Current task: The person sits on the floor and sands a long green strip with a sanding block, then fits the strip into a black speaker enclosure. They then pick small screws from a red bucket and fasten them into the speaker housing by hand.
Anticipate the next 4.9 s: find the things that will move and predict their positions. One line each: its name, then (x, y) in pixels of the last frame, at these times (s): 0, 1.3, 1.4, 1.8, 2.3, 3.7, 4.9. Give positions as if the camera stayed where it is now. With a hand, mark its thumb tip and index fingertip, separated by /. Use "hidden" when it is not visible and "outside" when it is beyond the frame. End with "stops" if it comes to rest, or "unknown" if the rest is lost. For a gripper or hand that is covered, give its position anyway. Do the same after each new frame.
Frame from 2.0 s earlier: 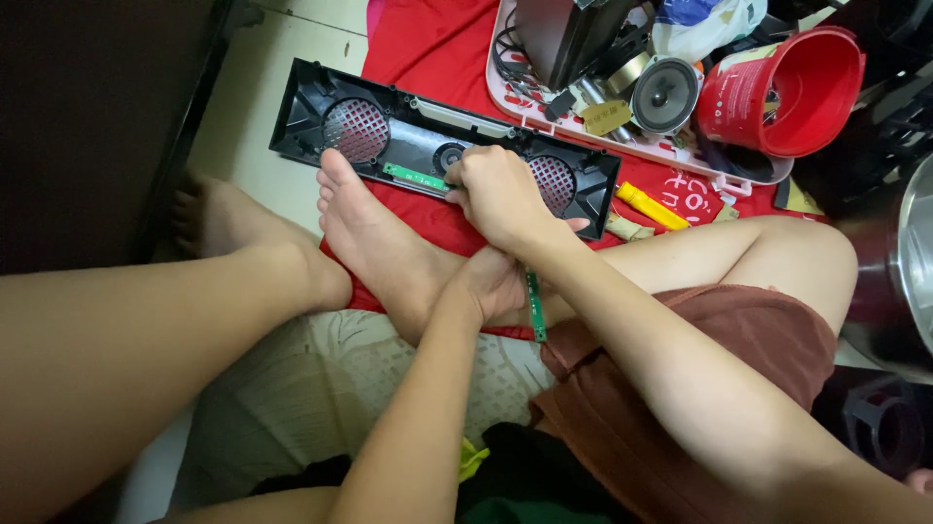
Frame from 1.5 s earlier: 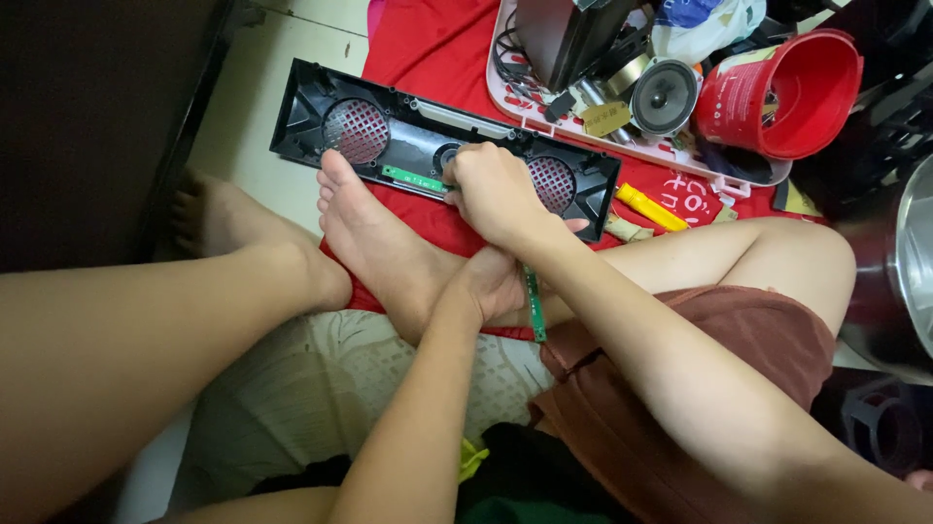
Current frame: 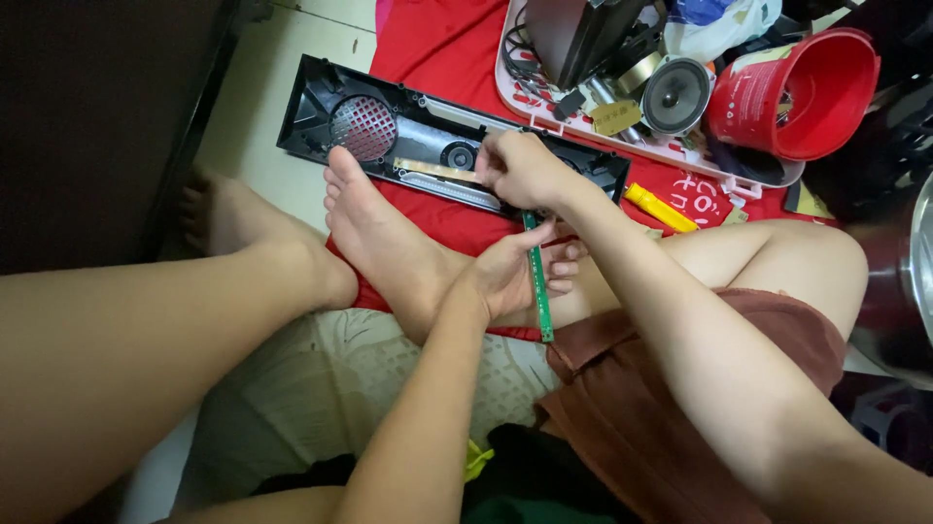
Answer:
long green circuit board strip: (459, 175) (559, 185) (560, 195) (574, 223) (556, 185) (411, 165) (417, 152)
long green circuit board strip: (538, 277) (478, 180) (479, 183) (504, 198) (444, 205) (412, 224) (411, 223)
left hand: (552, 216)/(572, 225) (537, 139)/(538, 132) (537, 142)/(542, 139) (563, 164)/(569, 161) (444, 183)/(482, 184) (414, 189)/(433, 181) (408, 185)/(427, 175)
right hand: (481, 180)/(486, 179) (590, 218)/(577, 213) (587, 220)/(568, 216) (578, 191)/(567, 175) (549, 162)/(552, 144) (428, 182)/(437, 161) (437, 168)/(439, 159)

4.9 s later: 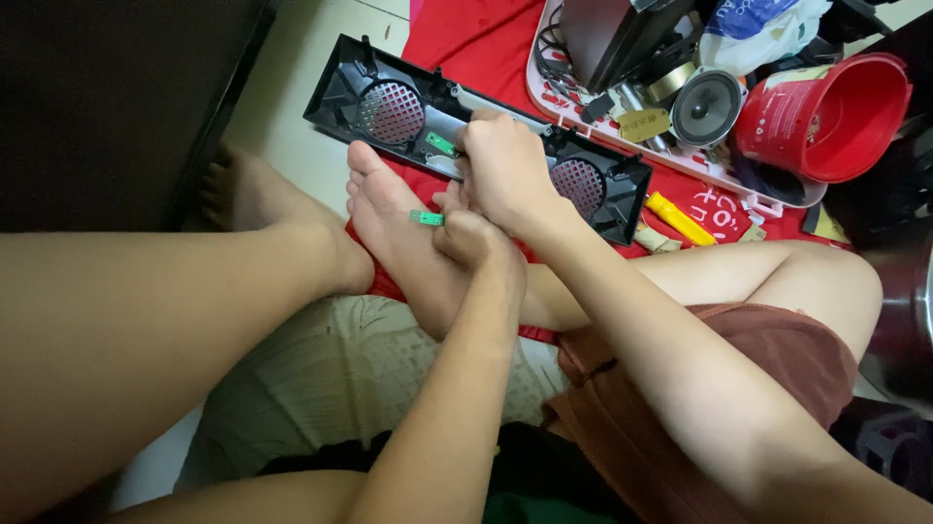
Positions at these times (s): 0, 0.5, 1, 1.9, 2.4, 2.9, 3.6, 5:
long green circuit board strip: (449, 147) (441, 136) (440, 156) (476, 177) (512, 182) (526, 182) stops
long green circuit board strip: (434, 220) (436, 221) (435, 219) (437, 210) (446, 184) (455, 188) stops
left hand: (436, 181)/(453, 172) (431, 200)/(460, 175) (437, 190)/(452, 181) (440, 189)/(456, 184) (470, 146)/(457, 184) (487, 148)/(459, 185) (480, 154)/(459, 184) (477, 155)/(448, 189)
right hand: (467, 166)/(470, 156) (462, 159)/(465, 148) (459, 173)/(466, 161) (488, 167)/(494, 149) (562, 222)/(560, 197) (553, 220)/(560, 197) (549, 207)/(548, 198) (547, 208)/(548, 200)

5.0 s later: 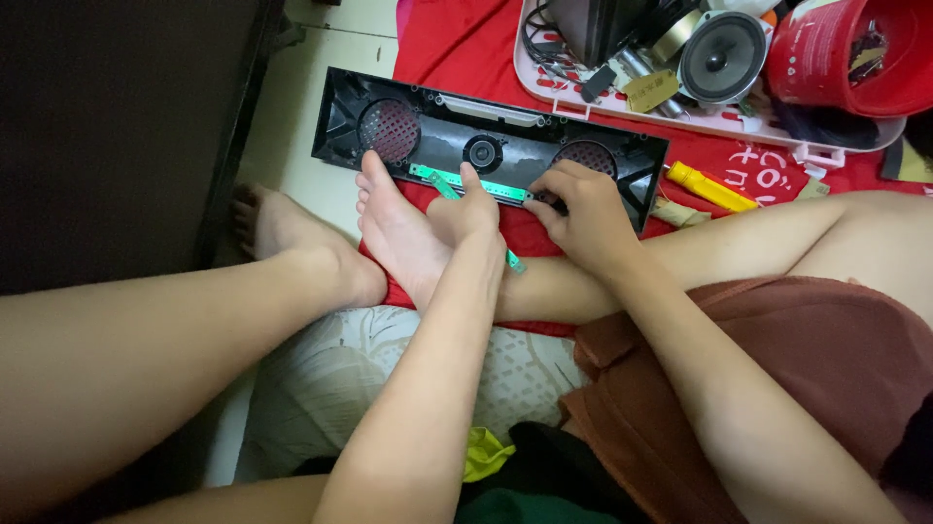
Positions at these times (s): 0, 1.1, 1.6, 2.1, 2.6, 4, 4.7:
long green circuit board strip: (481, 186) (481, 184) (483, 186) (426, 199) stops
long green circuit board strip: (452, 196) (451, 195) (448, 199) (470, 138) (561, 171) (561, 179) (582, 230)
left hand: (466, 159)/(453, 195) (459, 165)/(457, 196) (462, 169)/(458, 198) (491, 134)/(513, 130) (564, 94)/(577, 68) (575, 146)/(593, 138) (557, 216)/(546, 185)
right hand: (534, 202)/(533, 194) (526, 213)/(534, 189) (523, 216)/(531, 188) (560, 193)/(536, 212) (603, 213)/(588, 205) (591, 236)/(584, 209) (610, 261)/(601, 233)

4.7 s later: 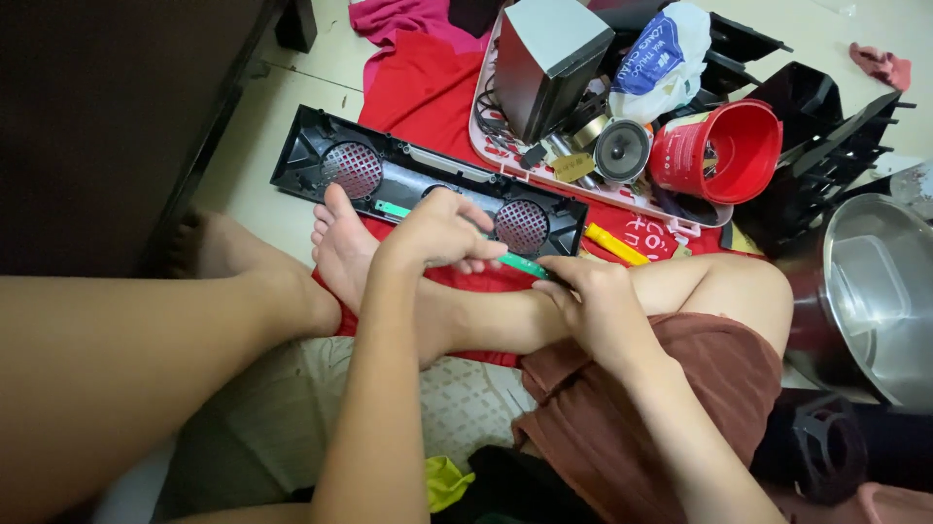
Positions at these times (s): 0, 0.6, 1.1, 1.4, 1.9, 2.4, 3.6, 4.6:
long green circuit board strip: (518, 262) (483, 168) (426, 161) (424, 160) (426, 162) (426, 161) (420, 161) (438, 168)
left hand: (497, 250)/(482, 227) (425, 183)/(430, 185) (413, 190)/(422, 196) (416, 189)/(423, 194) (414, 192)/(420, 193) (416, 194)/(423, 194) (418, 198)/(423, 196) (416, 191)/(408, 147)
right hand: (543, 285)/(536, 262) (496, 185)/(497, 177) (442, 173)/(438, 167) (439, 170)/(435, 163) (442, 172)/(438, 166) (441, 168)/(437, 163) (438, 169)/(434, 164) (490, 197)/(489, 176)

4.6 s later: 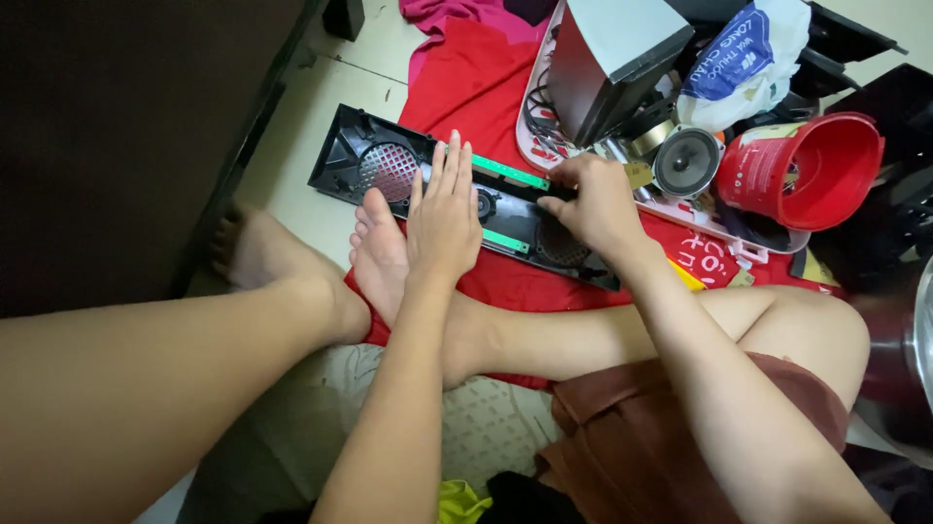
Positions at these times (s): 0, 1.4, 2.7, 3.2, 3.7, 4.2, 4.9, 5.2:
long green circuit board strip: (497, 169) (530, 170) stops
red plastic bucket: (802, 172) (802, 172) (802, 172) (802, 172) (802, 172) (802, 172) (812, 178) (821, 192)
left hand: (471, 191)/(468, 143) (477, 200)/(478, 151) (539, 207)/(560, 165) (546, 209)/(563, 167) (542, 213)/(557, 171) (555, 208)/(551, 174) (564, 207)/(566, 154) (592, 211)/(568, 191)
right hand: (549, 205)/(552, 181) (617, 214)/(622, 203) (553, 241)/(571, 179) (558, 255)/(577, 189) (544, 258)/(568, 196) (744, 225)/(731, 227) (828, 216)/(806, 233) (827, 287)/(831, 295)

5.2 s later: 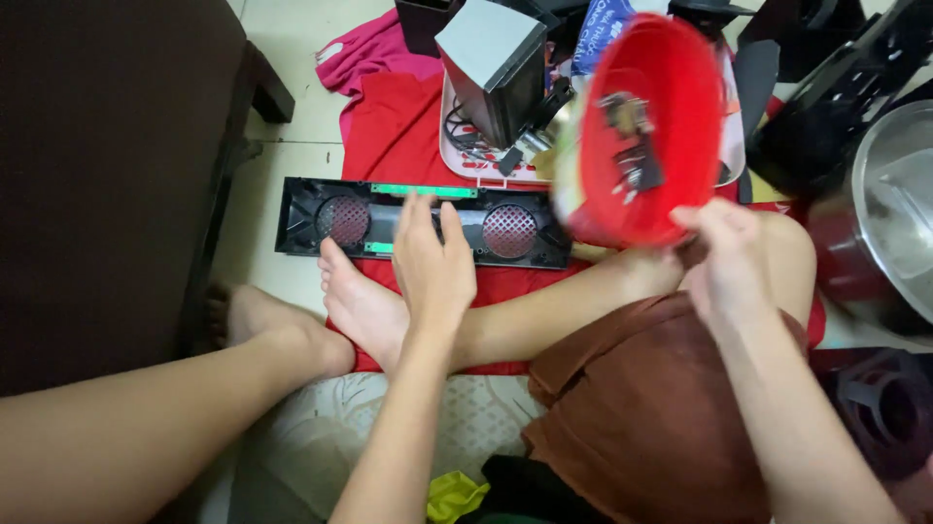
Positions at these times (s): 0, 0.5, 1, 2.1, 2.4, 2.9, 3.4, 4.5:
red plastic bucket: (641, 134) (480, 256) (483, 255) (524, 268) stops
left hand: (448, 211)/(436, 199) (438, 261)/(437, 256) (438, 248)/(437, 246) (475, 261)/(470, 265) stops
right hand: (688, 215)/(690, 221) (548, 310)/(552, 325) (540, 277)/(565, 253) (502, 315)/(501, 270) (498, 327)/(511, 341) (498, 331)/(517, 347) (498, 332)/(516, 349) (501, 334)/(520, 339)

